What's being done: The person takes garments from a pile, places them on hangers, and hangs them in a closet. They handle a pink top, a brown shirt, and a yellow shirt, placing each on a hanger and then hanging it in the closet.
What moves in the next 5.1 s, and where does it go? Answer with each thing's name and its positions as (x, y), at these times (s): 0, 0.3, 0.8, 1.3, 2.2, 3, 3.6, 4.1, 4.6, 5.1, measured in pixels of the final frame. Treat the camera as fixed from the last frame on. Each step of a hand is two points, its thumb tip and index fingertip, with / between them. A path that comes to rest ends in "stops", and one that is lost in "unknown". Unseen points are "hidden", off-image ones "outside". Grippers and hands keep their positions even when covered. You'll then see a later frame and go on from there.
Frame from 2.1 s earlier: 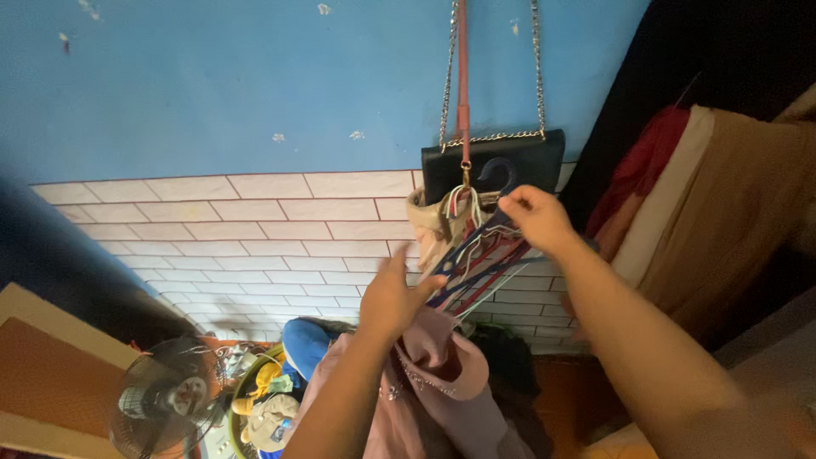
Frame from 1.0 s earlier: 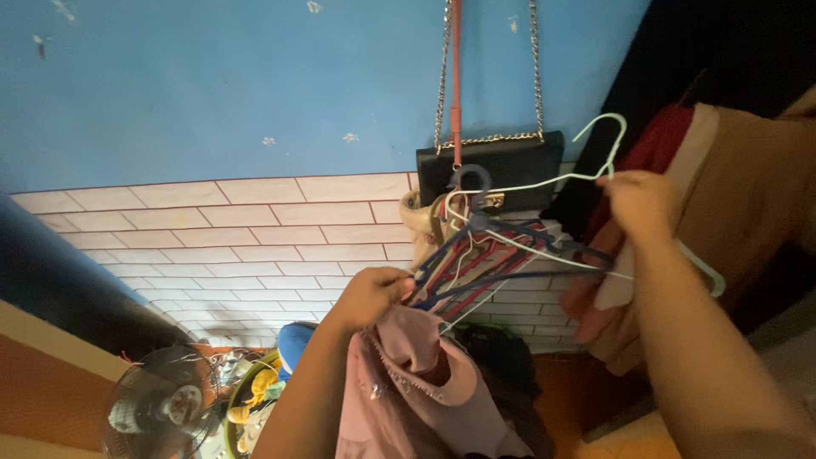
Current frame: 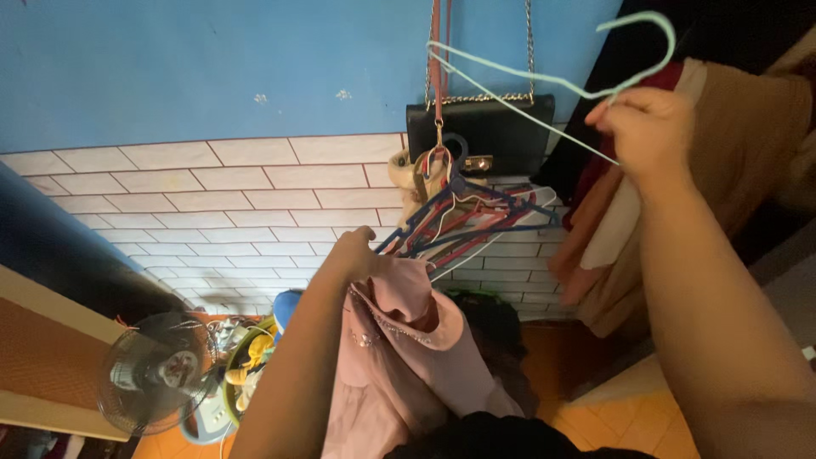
pink beaded top: (402, 357) (390, 358) (376, 364) (320, 382) (241, 375) (283, 375) (339, 385) (352, 385) (345, 384) (338, 387)
mint green wire hanger: (587, 117) (606, 104) (496, 203) (316, 290) (136, 252) (199, 278) (289, 321) (319, 323) (312, 315) (300, 314)
left hand: (388, 262)/(368, 239) (370, 256)/(361, 257) (355, 241)/(358, 255) (316, 231)/(319, 247) (152, 239)/(164, 227) (235, 270)/(231, 277) (313, 309)/(325, 308) (312, 302)/(324, 296) (324, 300)/(316, 298) (315, 289)/(321, 291)
right hand: (613, 109)/(598, 110) (643, 76)/(628, 87) (525, 136)/(522, 142) (336, 256)/(343, 259) (307, 386)/(343, 346) (320, 237)/(306, 229) (340, 315)/(330, 297) (354, 320)/(348, 307) (339, 293)/(340, 295) (329, 284)/(328, 290)

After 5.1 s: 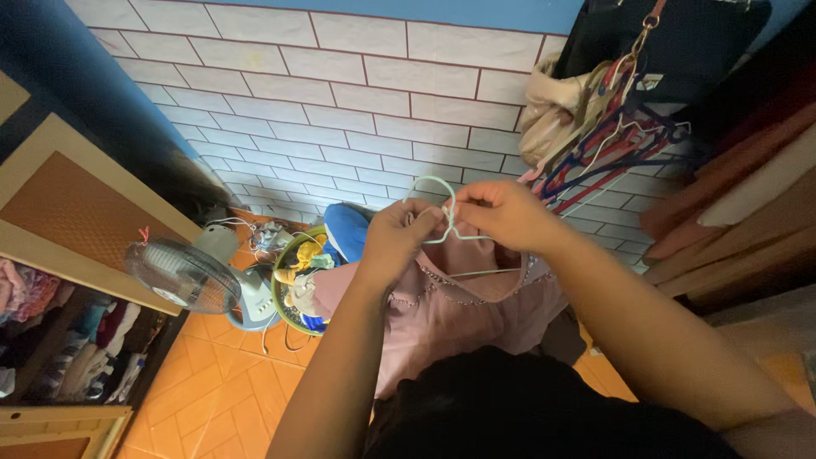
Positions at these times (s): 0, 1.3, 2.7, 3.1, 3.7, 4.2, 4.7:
pink beaded top: (446, 319) (464, 320) (456, 324) (451, 324) (449, 272) (445, 250) (427, 220)
mint green wire hanger: (451, 240) (459, 238) (462, 244) (447, 241) (412, 99) outside outside
left hand: (437, 212)/(438, 215) (454, 219)/(447, 216) (457, 218)/(454, 211) (438, 216)/(437, 208) (370, 166)/(339, 115) (300, 86)/(278, 57) outside
right hand: (456, 210)/(449, 216) (464, 207)/(457, 211) (464, 209)/(460, 220) (459, 211)/(452, 213) (484, 113)/(481, 110) (497, 5)/(519, 2) outside

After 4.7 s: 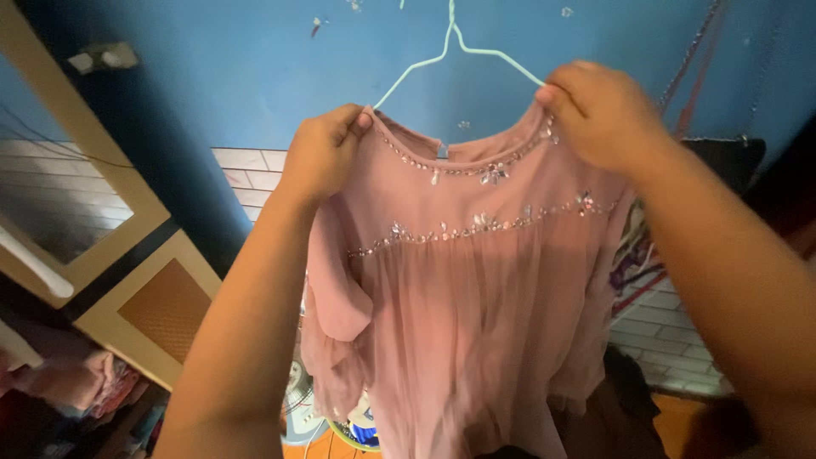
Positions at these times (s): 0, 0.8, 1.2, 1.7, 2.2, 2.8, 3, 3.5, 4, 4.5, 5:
pink beaded top: (465, 287) (468, 255) (405, 183) (395, 285) (321, 260) (41, 259) outside outside outside outside outside
mint green wire hanger: (453, 61) outside (422, 21) (370, 62) (154, 9) outside outside outside outside outside outside
left hand: (366, 116)/(367, 116) (354, 60)/(354, 64) outside (238, 101)/(241, 109) (55, 149)/(52, 144) outside outside outside outside outside outside
right hand: (538, 91)/(550, 95) (557, 33)/(592, 42) outside (425, 91)/(416, 131) (272, 31)/(282, 37) outside outside outside outside outside outside

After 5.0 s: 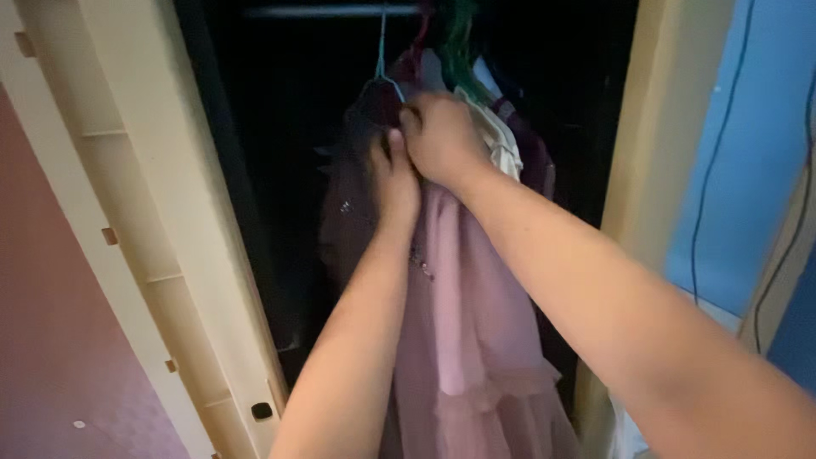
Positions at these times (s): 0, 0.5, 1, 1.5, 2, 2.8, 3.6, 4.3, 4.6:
left hand: (396, 136)/(382, 133) (580, 214)/(562, 163) unknown
right hand: (407, 112)/(414, 107) (575, 229)/(565, 215) unknown

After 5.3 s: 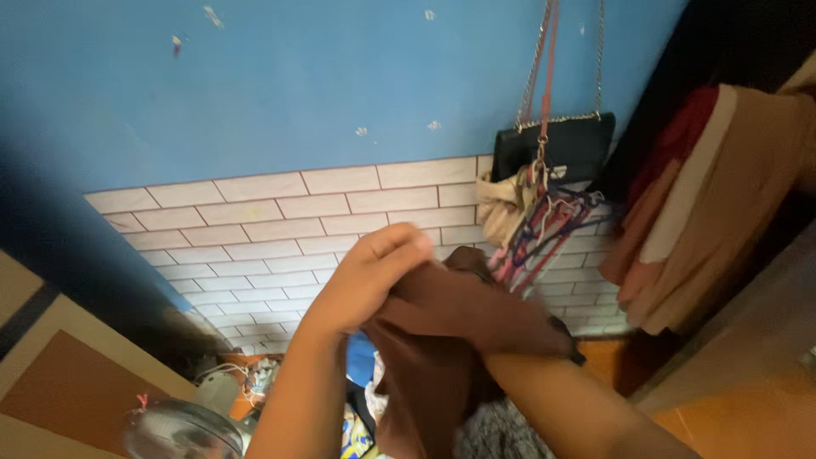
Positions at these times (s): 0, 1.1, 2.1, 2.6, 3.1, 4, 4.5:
brown shirt: (446, 338) (473, 333) (486, 308) (562, 309) (546, 362) (527, 332) (509, 332)
left hand: (421, 257)/(422, 265) (458, 284)/(444, 291) (450, 286)/(448, 274) (533, 340)/(530, 342) (508, 375)/(497, 372) (475, 295)/(474, 293) (499, 337)/(488, 329)
right hand: (405, 286)/(405, 268) (427, 262)/(432, 243) (460, 315)/(464, 294) (507, 255)/(511, 233) (507, 355)/(506, 327) (575, 269)/(593, 247) (543, 265)/(539, 260)

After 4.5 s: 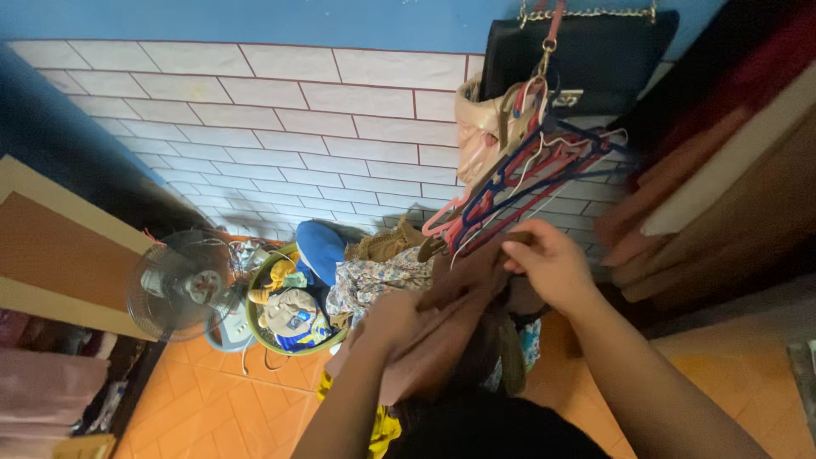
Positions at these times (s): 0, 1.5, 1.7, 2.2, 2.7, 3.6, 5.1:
brown shirt: (446, 312) (493, 322) (490, 328) (413, 283) (396, 290) (376, 280) (391, 276)
left hand: (438, 313)/(430, 300) (498, 286)/(485, 267) (480, 283)/(469, 265) (380, 235)/(375, 224) (410, 305)/(414, 296) (350, 236)/(337, 250) (187, 276)/(208, 264)
right hand: (505, 244)/(503, 236) (455, 307)/(450, 274) (449, 305)/(445, 274) (375, 244)/(376, 224) (339, 265)/(341, 240) (343, 236)/(344, 217) (499, 209)/(469, 196)

